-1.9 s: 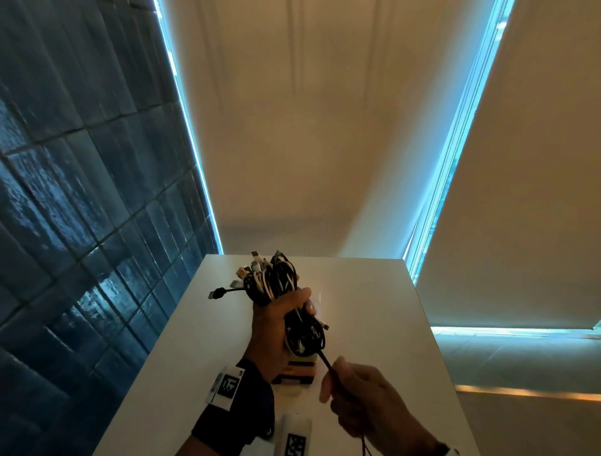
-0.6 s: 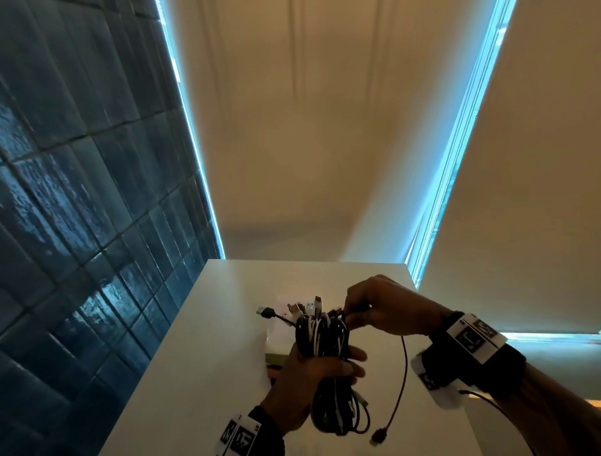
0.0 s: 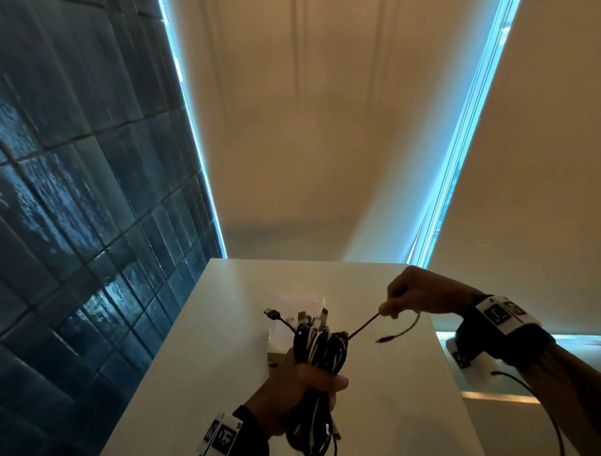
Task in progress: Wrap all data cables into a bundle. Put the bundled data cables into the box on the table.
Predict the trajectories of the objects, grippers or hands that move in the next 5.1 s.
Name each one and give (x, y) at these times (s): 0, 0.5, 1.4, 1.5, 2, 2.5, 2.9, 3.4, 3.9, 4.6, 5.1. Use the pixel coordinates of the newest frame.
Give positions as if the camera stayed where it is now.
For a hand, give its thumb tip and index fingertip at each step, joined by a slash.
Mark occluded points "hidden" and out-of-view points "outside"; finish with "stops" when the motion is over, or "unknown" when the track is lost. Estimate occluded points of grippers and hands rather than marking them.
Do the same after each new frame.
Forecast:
bundle of black and white data cables: (316, 381) (317, 368) (284, 324) (281, 321) (316, 371) (316, 372) (336, 376) (343, 361) (300, 385) (260, 386) (268, 386)
left hand: (351, 384)/(344, 374) (341, 344)/(334, 350) (302, 307)/(288, 314) (297, 302)/(287, 307) (345, 368)/(336, 365) (340, 361)/(344, 352) (362, 390)/(358, 352) (348, 390)/(364, 374) (316, 414)/(326, 383) (251, 391)/(246, 390) (255, 394)/(260, 383)
right hand: (377, 311)/(391, 316) (335, 316)/(330, 322) (341, 416)/(328, 396) (344, 418)/(332, 409) (346, 373)/(345, 368) (333, 343)/(334, 335) (326, 358)/(319, 314) (321, 353)/(331, 314) (282, 399)/(287, 350) (294, 389)/(294, 388) (290, 394)/(289, 390)

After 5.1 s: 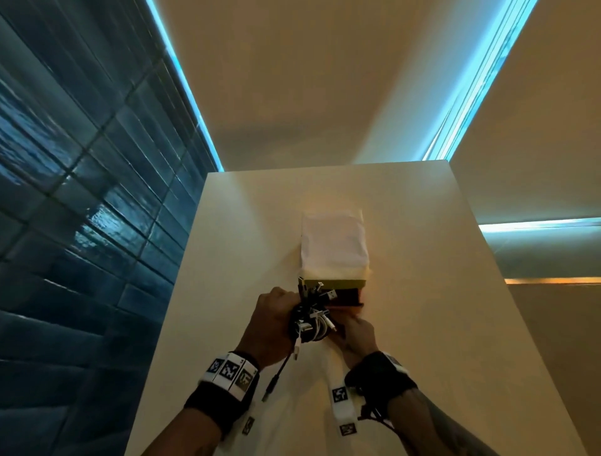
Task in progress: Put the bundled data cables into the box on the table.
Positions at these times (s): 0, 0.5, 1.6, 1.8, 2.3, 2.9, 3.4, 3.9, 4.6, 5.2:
bundle of black and white data cables: (311, 315) (317, 336) (329, 317) (329, 316) (325, 311) (326, 309) (331, 312) stops
red-brown box drawer: (340, 299) (339, 323) (333, 319) stops
left hand: (297, 323)/(303, 313) (306, 343)/(306, 335) (324, 334)/(304, 298) (314, 329)/(306, 323) (309, 333)/(307, 329) (325, 361)/(313, 325) (325, 337)/(324, 310) (333, 349)/(330, 317) (342, 340)/(334, 324) (320, 324)/(321, 310)
right hand: (332, 316)/(330, 312) (328, 356)/(326, 355) (326, 336)/(323, 334) (327, 331)/(323, 328) (316, 313)/(332, 310) (322, 313)/(329, 308) (343, 349)/(335, 321) (343, 369)/(344, 334) (342, 346)/(339, 330) (347, 343)/(348, 344)

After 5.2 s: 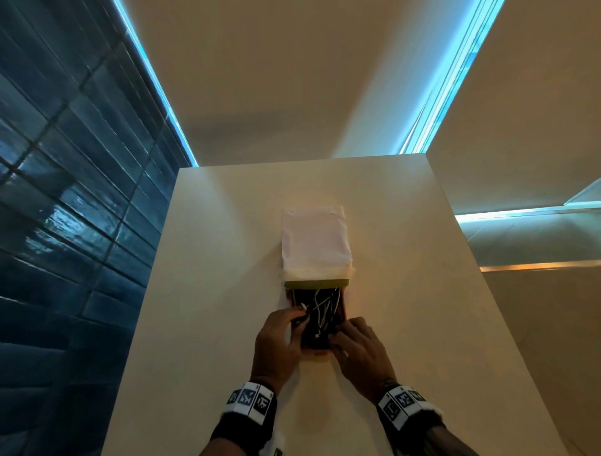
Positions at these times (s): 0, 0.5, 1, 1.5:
bundle of black and white data cables: (317, 315) (318, 316) (316, 299) (315, 296)
red-brown box drawer: (317, 322) (318, 322) (315, 305) (315, 300)
left hand: (303, 326)/(304, 311) (308, 344)/(311, 325) (305, 305)/(304, 297) (305, 311)/(277, 280)
right hand: (332, 344)/(332, 345) (348, 366)/(330, 341) (342, 329)/(325, 308) (346, 314)/(343, 293)

